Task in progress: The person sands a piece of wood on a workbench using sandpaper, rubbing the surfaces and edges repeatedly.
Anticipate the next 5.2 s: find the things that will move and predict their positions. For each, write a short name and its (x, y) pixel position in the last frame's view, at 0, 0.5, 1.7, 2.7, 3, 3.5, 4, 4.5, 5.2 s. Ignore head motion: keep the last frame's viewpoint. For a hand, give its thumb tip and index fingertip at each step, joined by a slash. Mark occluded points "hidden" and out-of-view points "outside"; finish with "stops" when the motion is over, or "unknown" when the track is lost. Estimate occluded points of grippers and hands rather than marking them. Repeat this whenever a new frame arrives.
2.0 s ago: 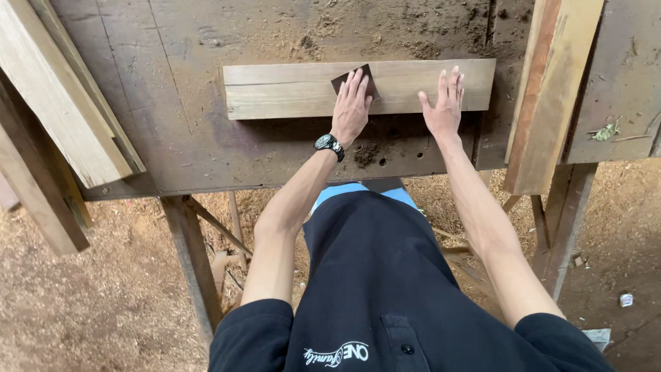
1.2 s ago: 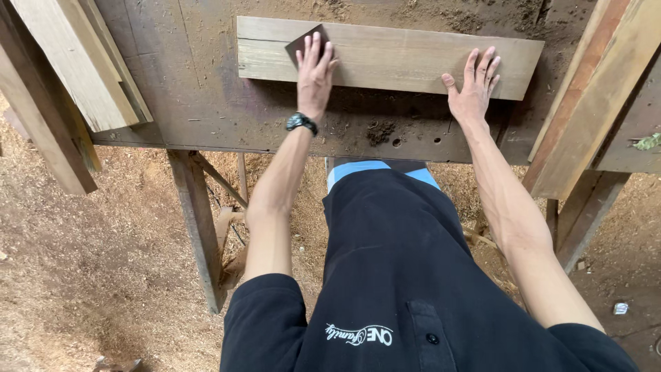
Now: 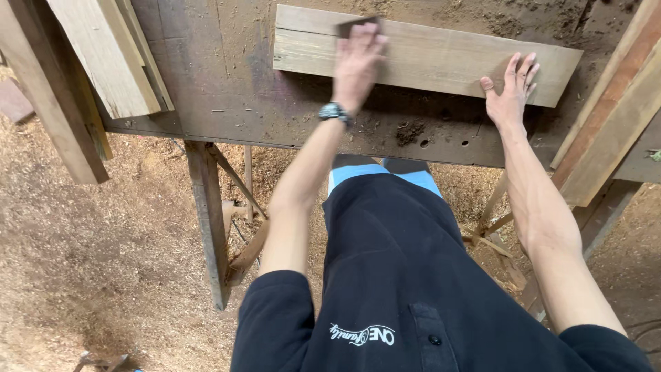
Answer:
dark brown sandpaper piece: (358, 31) (455, 57) (356, 38) (432, 65) (273, 50) (323, 44) (319, 53) (283, 58) (264, 51)
left hand: (367, 52)/(386, 36) (452, 80)/(476, 62) (373, 60)/(377, 41) (443, 90)/(449, 71) (302, 50)/(303, 34) (347, 50)/(343, 31) (344, 58)/(338, 40) (305, 53)/(293, 40) (286, 40)/(274, 26)
right hand: (481, 82)/(517, 54) (487, 82)/(525, 54) (483, 77)/(523, 47) (482, 71)/(522, 43) (485, 70)/(525, 42) stops

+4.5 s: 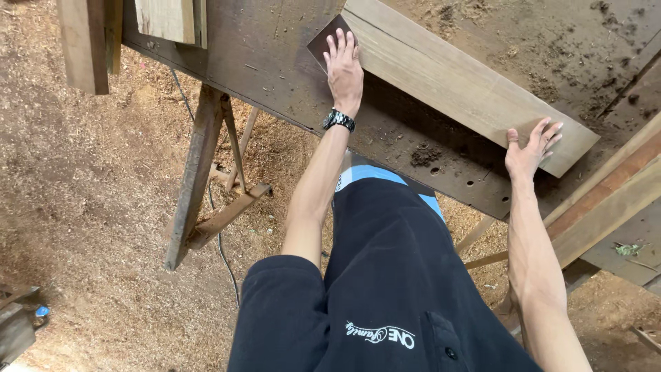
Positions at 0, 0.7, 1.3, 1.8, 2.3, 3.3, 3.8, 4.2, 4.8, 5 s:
dark brown sandpaper piece: (330, 42) (315, 28) (329, 26) (337, 9) (348, 17) (336, 38) (330, 27) outside (318, 26) (317, 43)
left hand: (355, 46)/(346, 29) (341, 26)/(334, 8) (350, 30)/(348, 11) (359, 18)/outside (367, 32)/(368, 13) (352, 57)/(356, 42) (348, 44)/(351, 28) (350, 21)/(354, 2) (333, 49)/(338, 30) (333, 60)/(336, 43)
right hand: (507, 126)/(551, 112) (510, 124)/(553, 111) (512, 119)/(553, 105) (512, 116)/(556, 102) (508, 120)/(552, 106) (376, 80)/(398, 50) (377, 83)/(399, 53) stops

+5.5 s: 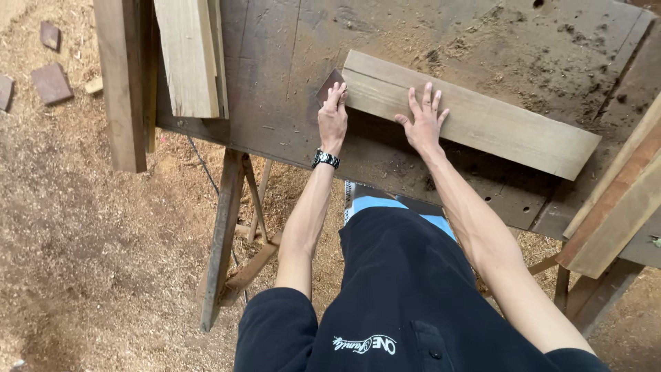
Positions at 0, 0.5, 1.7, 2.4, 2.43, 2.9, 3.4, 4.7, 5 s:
dark brown sandpaper piece: (330, 88) (335, 76) (329, 74) (331, 63) (331, 63) (334, 54) (333, 53) (327, 81) (325, 86)
left hand: (344, 93)/(343, 82) (347, 76)/(345, 67) (345, 82)/(344, 66) (349, 76)/(348, 58) (348, 81)/(348, 63) (351, 67)/(350, 50) (349, 69)/(349, 54) (340, 94)/(340, 80) (341, 89)/(339, 78)

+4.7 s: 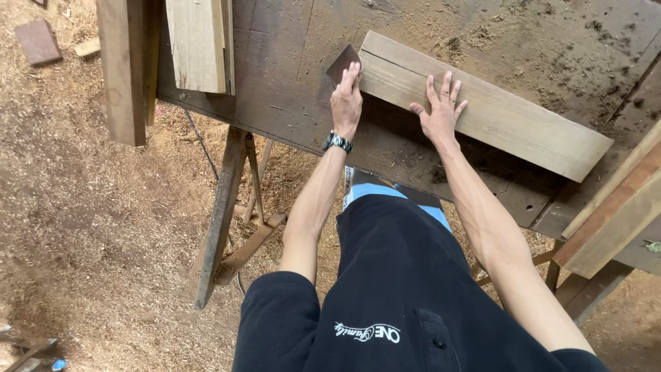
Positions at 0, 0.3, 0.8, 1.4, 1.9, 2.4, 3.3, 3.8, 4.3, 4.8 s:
dark brown sandpaper piece: (344, 65) (342, 70) (341, 100) (427, 142) (329, 85) (352, 81) (365, 39) (475, 81) (524, 162) (525, 171)
short pale wooden plank: (479, 107) (479, 107) (479, 107) (479, 107) (479, 107) (481, 118) (509, 115) (547, 132) stops
left hand: (356, 80)/(358, 65) (358, 75)/(357, 64) (329, 95)/(336, 93) (418, 150)/(415, 136) (321, 85)/(323, 77) (340, 76)/(339, 77) (357, 25)/(347, 29) (463, 91)/(457, 79) (510, 161)/(522, 140) (504, 159)/(522, 160)
right hand: (410, 107)/(428, 79) (409, 107)/(428, 79) (415, 105)/(431, 81) (435, 135)/(432, 127) (578, 187)/(596, 196) (579, 177)/(574, 180) (626, 146)/(635, 153) (568, 155)/(561, 141) (530, 167)/(538, 158) (535, 175)/(543, 164)

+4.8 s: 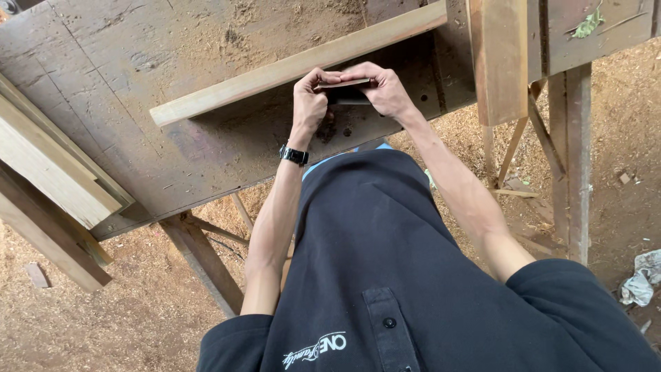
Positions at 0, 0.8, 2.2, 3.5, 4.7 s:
dark brown sandpaper piece: (346, 91) (391, 9) (456, 6) (411, 3) outside
left hand: (328, 93)/(336, 84) (268, 94)/(252, 69) (281, 105)/(250, 75) (282, 103)/(252, 71) (280, 103)/(254, 69)
right hand: (357, 87)/(343, 78) (391, 31)/(379, 19) (445, 19)/outside (409, 16)/(398, 14) (410, 10)/(400, 8)

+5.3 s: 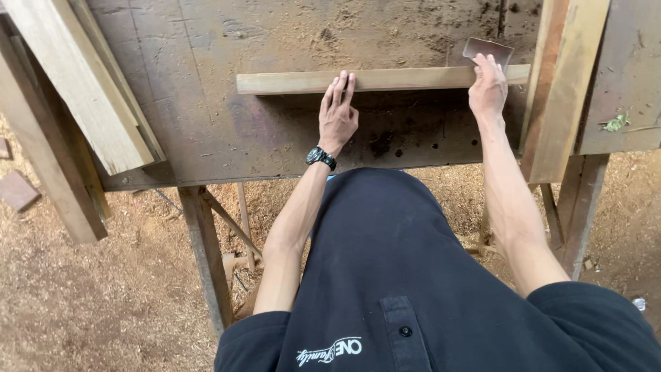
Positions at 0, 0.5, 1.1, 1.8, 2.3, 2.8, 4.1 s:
dark brown sandpaper piece: (487, 54) (469, 55) (474, 57) (464, 55) (461, 51) (456, 51) (371, 55)
right hand: (479, 67)/(472, 59) (464, 71)/(455, 65) (467, 72)/(461, 63) (457, 67)/(453, 62) (455, 62)/(450, 55) (453, 60)/(448, 56) (372, 79)/(362, 69)

